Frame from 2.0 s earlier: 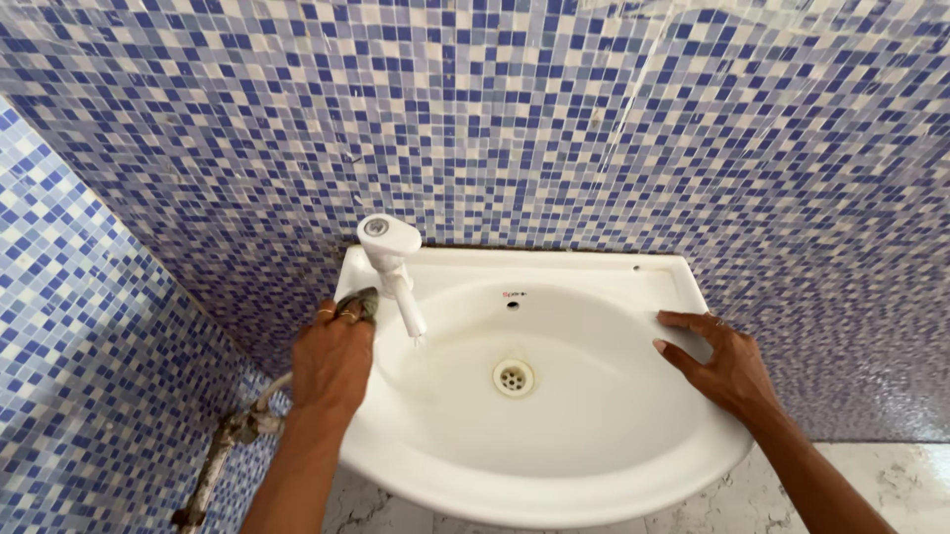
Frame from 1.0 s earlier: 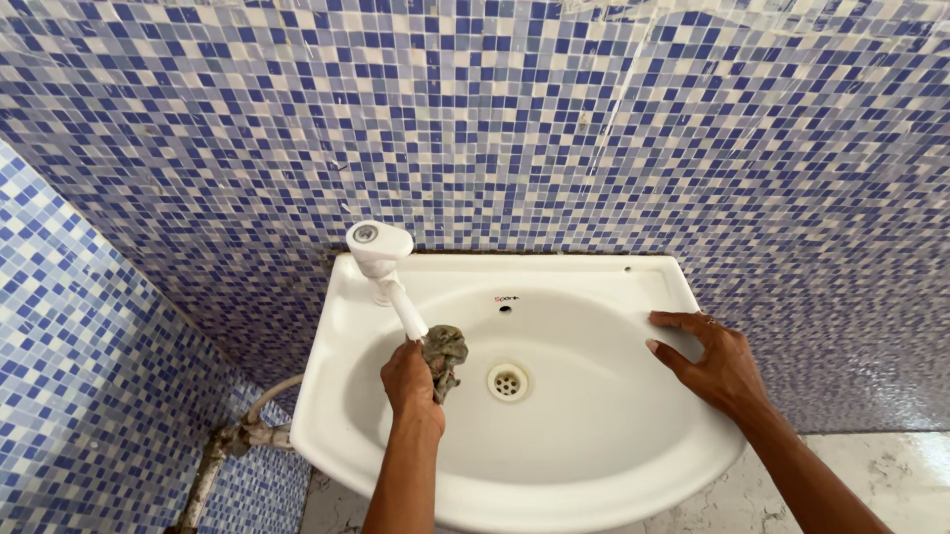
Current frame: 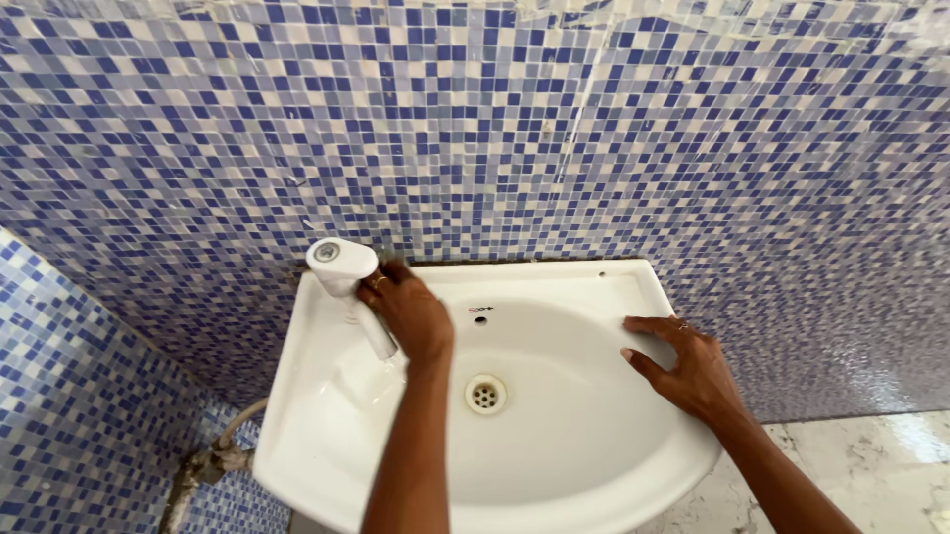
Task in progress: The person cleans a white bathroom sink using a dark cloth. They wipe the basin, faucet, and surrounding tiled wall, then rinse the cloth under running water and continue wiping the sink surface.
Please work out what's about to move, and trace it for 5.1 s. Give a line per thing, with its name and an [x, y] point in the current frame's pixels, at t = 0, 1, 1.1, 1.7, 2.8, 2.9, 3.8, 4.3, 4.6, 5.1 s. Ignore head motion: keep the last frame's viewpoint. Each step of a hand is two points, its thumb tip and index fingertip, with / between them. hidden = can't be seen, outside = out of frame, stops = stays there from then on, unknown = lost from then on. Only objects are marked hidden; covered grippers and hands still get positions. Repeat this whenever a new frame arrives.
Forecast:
dark grey-green cloth: [389, 267] [447, 267] [428, 272] [553, 271] [610, 287] [598, 277] [624, 307] [623, 300] [652, 324] [625, 287]
left hand: [414, 287]/[388, 257] [470, 303]/[463, 286] [457, 298]/[448, 287] [567, 313]/[564, 283] [621, 318]/[616, 310] [615, 315]/[610, 296] [643, 336]/[643, 328] [632, 348]/[632, 322] [660, 377]/[669, 354] [661, 330]/[648, 296]
right hand: [626, 358]/[632, 329] [630, 355]/[635, 329] [629, 356]/[635, 328] [630, 354]/[634, 326] [646, 331]/[644, 303] [645, 330]/[644, 303] [661, 313]/[642, 299] [679, 312]/[650, 292] [680, 311]/[652, 293] [666, 317]/[650, 293]

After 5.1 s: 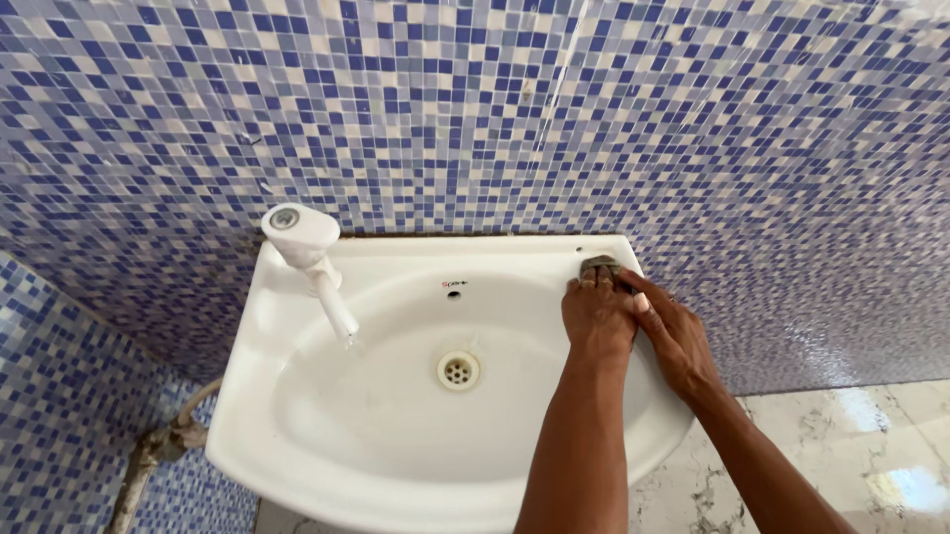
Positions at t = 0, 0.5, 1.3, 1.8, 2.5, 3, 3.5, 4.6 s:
dark grey-green cloth: [600, 268] [638, 317] [665, 403] [539, 423] [390, 447] [391, 382] hidden hidden
left hand: [634, 312]/[622, 278] [645, 380]/[650, 346] [646, 456]/[665, 443] [513, 446]/[517, 439] [449, 410]/[453, 404] [369, 359]/[384, 362] [363, 363]/[357, 369] [477, 412]/[474, 404]
right hand: [643, 299]/[626, 275] [667, 286]/[627, 273] [624, 305]/[611, 293] [621, 311]/[613, 293] [618, 315]/[614, 297] [611, 320]/[612, 298] stops

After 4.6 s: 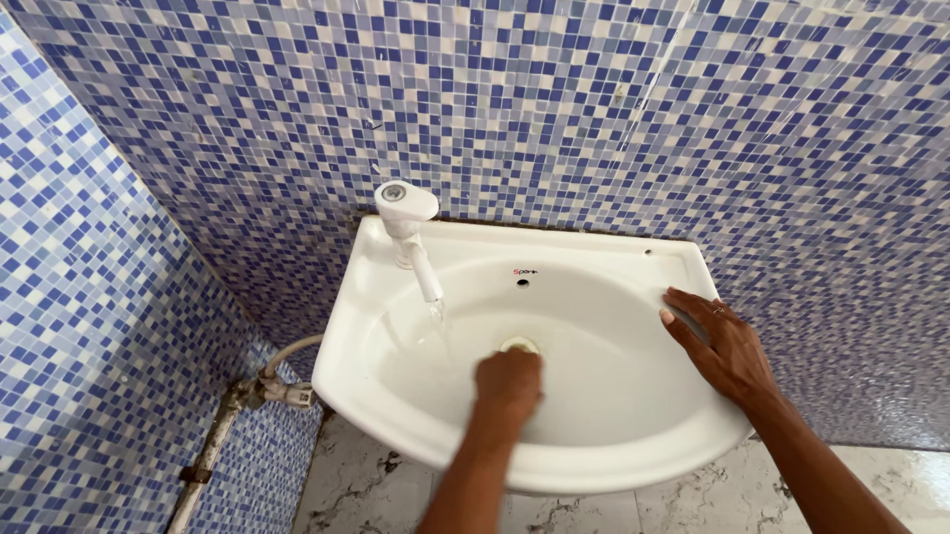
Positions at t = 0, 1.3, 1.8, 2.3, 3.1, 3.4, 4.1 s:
dark grey-green cloth: hidden [662, 409] [629, 428] [652, 433] [696, 432] [666, 451] [615, 457]
left hand: [528, 391]/[525, 384] [650, 438]/[665, 414] [612, 453]/[629, 426] [638, 459]/[655, 443] [665, 468]/[702, 466] [638, 475]/[667, 469] [591, 480]/[609, 471]

